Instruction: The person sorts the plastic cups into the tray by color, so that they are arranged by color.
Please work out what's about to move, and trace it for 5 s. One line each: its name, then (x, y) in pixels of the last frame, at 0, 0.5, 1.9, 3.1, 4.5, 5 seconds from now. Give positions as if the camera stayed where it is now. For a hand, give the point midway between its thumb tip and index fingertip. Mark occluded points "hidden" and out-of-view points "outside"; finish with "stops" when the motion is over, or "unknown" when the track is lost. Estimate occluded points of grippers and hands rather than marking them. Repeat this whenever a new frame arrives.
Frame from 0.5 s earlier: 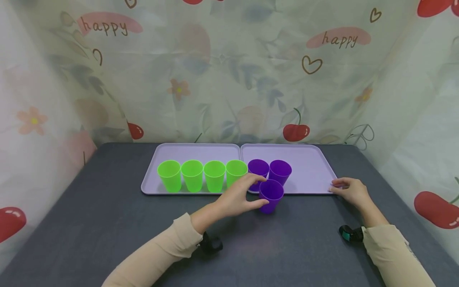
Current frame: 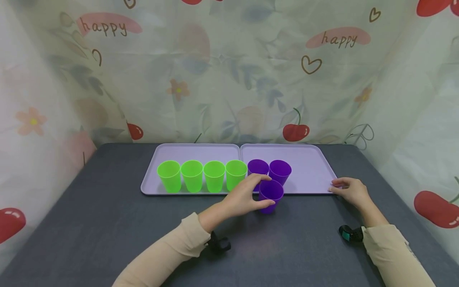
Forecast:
purple plastic cup: (270, 196) (270, 196) (274, 193) (290, 185) (305, 177) (302, 176)
left hand: (271, 189) (272, 188) (277, 187) (292, 180) (307, 172) (304, 169)

